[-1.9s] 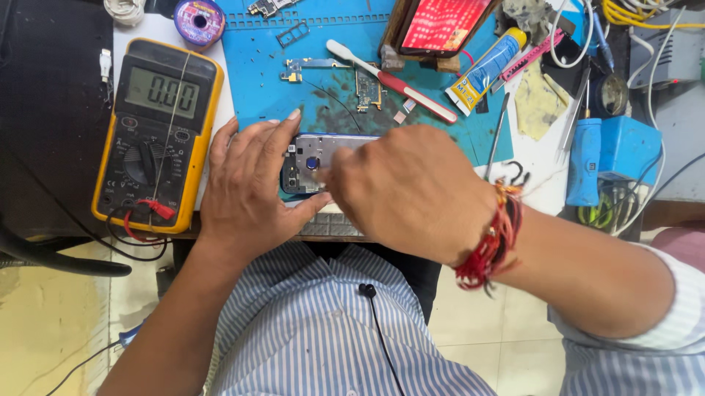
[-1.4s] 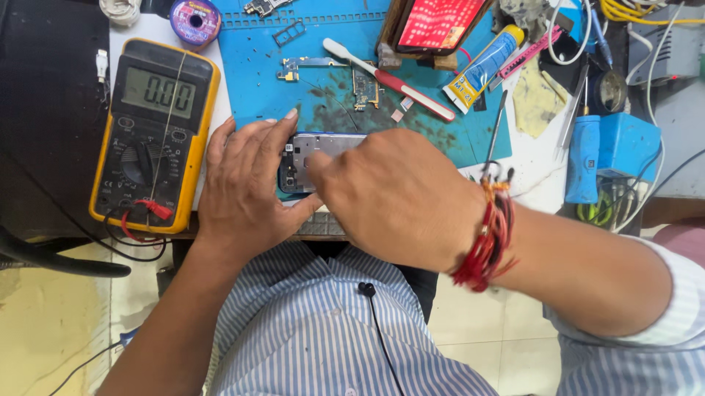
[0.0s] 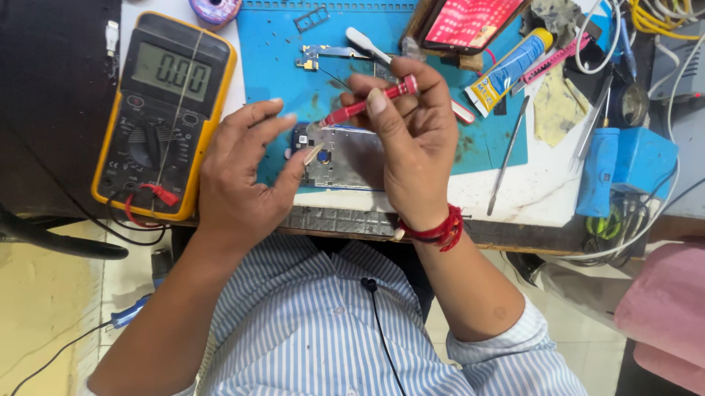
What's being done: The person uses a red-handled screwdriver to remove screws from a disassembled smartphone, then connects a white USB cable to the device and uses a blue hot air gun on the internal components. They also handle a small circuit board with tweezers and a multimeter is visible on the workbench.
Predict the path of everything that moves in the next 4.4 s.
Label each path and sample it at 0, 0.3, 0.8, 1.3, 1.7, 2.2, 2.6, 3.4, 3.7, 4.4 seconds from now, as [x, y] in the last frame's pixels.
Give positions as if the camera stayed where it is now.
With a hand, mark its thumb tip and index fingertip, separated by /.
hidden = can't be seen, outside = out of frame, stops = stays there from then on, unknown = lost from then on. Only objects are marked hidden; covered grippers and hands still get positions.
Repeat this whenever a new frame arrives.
red-handled screwdriver: [363, 106] [365, 119] [362, 129] [352, 141] [382, 115] [364, 118] [344, 122] [339, 118] [343, 106] [354, 79]
left hand: [301, 157]/[286, 122] [301, 157]/[295, 143] [298, 158]/[294, 146] [301, 161]/[294, 152] [338, 187]/[317, 137] [341, 188]/[316, 144] [341, 193]/[320, 132] [339, 190]/[323, 125] [341, 190]/[320, 132] [340, 195]/[317, 133]
right hand: [380, 103]/[395, 69] [376, 115]/[394, 77] [369, 132]/[388, 97] [353, 148]/[366, 112] [380, 121]/[394, 75] [346, 119]/[344, 86] [348, 106]/[388, 105] [339, 132]/[343, 107] [343, 110]/[369, 108] [348, 82]/[366, 81]

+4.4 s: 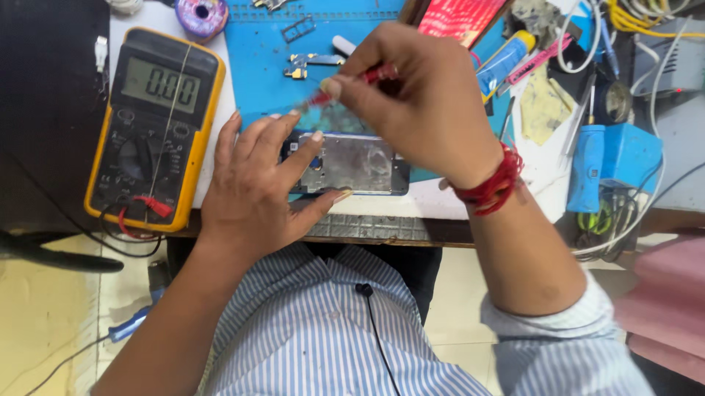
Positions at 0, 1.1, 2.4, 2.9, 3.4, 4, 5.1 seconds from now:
red-handled screwdriver: [347, 86] [377, 131] [427, 130] [419, 127] [426, 123] [407, 125] [429, 139]
left hand: [338, 199]/[314, 139] [317, 152]/[306, 131] [393, 200]/[382, 157] [390, 196]/[381, 148] [390, 197]/[381, 149] [391, 198]/[382, 150] [364, 174]/[347, 145]
right hand: [341, 89]/[359, 87] [388, 140]/[410, 116] [432, 132]/[448, 101] [414, 135]/[435, 121] [417, 138]/[441, 122] [407, 109]/[450, 115] [446, 140]/[461, 108]

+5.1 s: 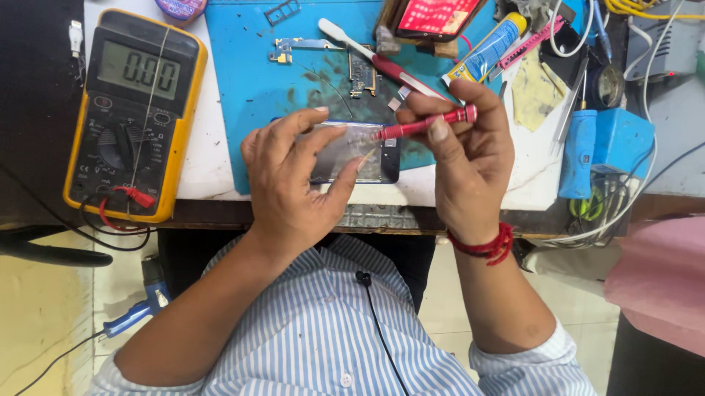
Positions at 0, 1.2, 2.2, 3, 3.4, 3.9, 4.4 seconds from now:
red-handled screwdriver: [421, 125] [429, 165] hidden [399, 173] [394, 175] hidden hidden
left hand: [355, 163]/[336, 134] [382, 198]/[371, 161] [369, 192]/[372, 168] stops
right hand: [437, 126]/[453, 93] [432, 174]/[448, 142] [410, 183]/[452, 187] [405, 197]/[416, 173] [412, 195]/[417, 176] [408, 186]/[445, 187] [397, 184]/[418, 174]

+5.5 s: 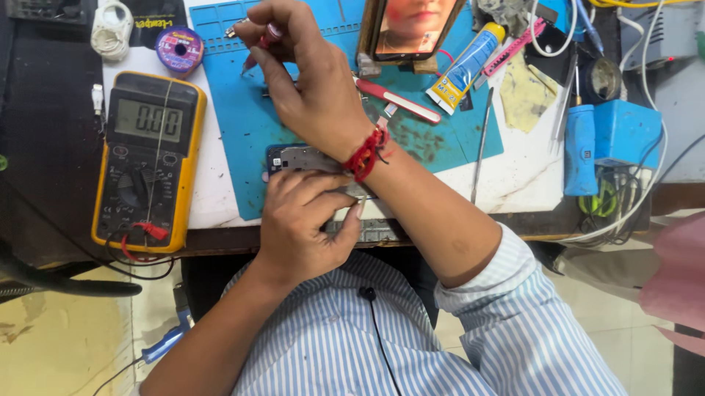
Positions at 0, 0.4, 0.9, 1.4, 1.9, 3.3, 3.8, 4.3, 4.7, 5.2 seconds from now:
red-handled screwdriver: [262, 44] [396, 158] [405, 197] [401, 201] [435, 160] [417, 180] [408, 179] [400, 180] [407, 181] [390, 147]
left hand: [356, 208]/[349, 202] [344, 192]/[326, 163] [350, 198]/[347, 185] [353, 202]/[351, 187] [377, 214]/[363, 181] [372, 211]/[363, 181] stops
right hand: [263, 51]/[269, 18] [401, 167]/[425, 147] [412, 208]/[434, 189] [399, 210]/[420, 186] [441, 166]/[460, 132] [410, 181]/[441, 181] [408, 179]/[444, 176] [401, 183]/[437, 182] [403, 186]/[430, 180] [377, 155]/[397, 143]

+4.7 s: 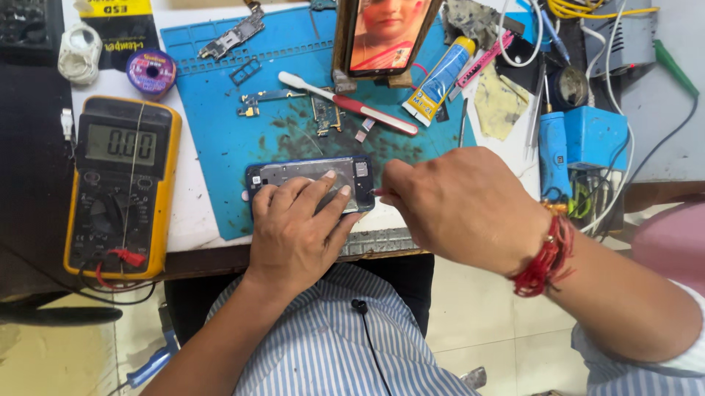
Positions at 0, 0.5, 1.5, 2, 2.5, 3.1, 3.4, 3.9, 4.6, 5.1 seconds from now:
red-handled screwdriver: [383, 192] [362, 161] [370, 128] [393, 189] [389, 197] [394, 200] [387, 205] [366, 216] [413, 197] [401, 201]
left hand: [355, 219]/[343, 191] [352, 219]/[342, 193] [341, 212]/[324, 204] [341, 211]/[334, 202] [335, 211]/[331, 199] [331, 209]/[329, 200] [331, 212]/[328, 202] [331, 211]/[327, 201] [350, 218]/[341, 193] [349, 216]/[339, 192]
right hand: [379, 198]/[406, 190] [351, 169]/[369, 156] [382, 126]/[402, 96] [408, 186]/[424, 160] [398, 200]/[416, 176] [405, 204]/[428, 182] [395, 210]/[417, 188] [374, 227]/[388, 206] [423, 204]/[437, 175] [409, 206]/[415, 179]

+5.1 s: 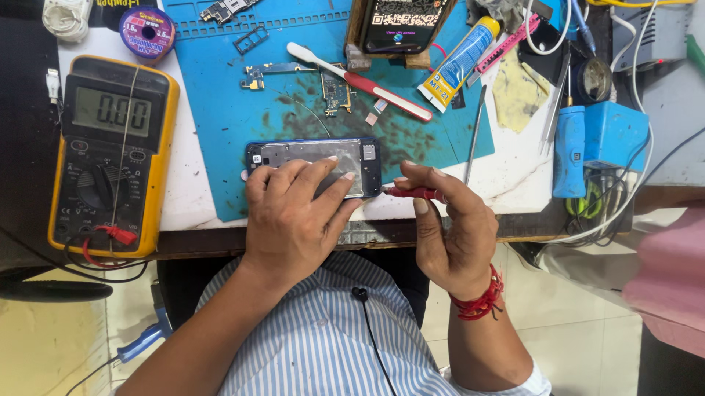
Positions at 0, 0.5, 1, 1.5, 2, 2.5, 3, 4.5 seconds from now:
red-handled screwdriver: [414, 192] [408, 188] [392, 187] [388, 188] [383, 189] [368, 66] [252, 12] [403, 201]
left hand: [355, 204]/[345, 178] [354, 203]/[344, 177] [354, 202]/[344, 176] [353, 203]/[344, 176] [356, 203]/[346, 177] [355, 206]/[348, 180] [354, 206]/[344, 179] [347, 205]/[344, 195]
right hand: [422, 198]/[432, 170] [401, 192]/[431, 189] [397, 196]/[439, 192] [392, 202]/[412, 186] [386, 194]/[422, 185] [345, 77]/[355, 64] [258, 4]/outside [409, 206]/[439, 179]

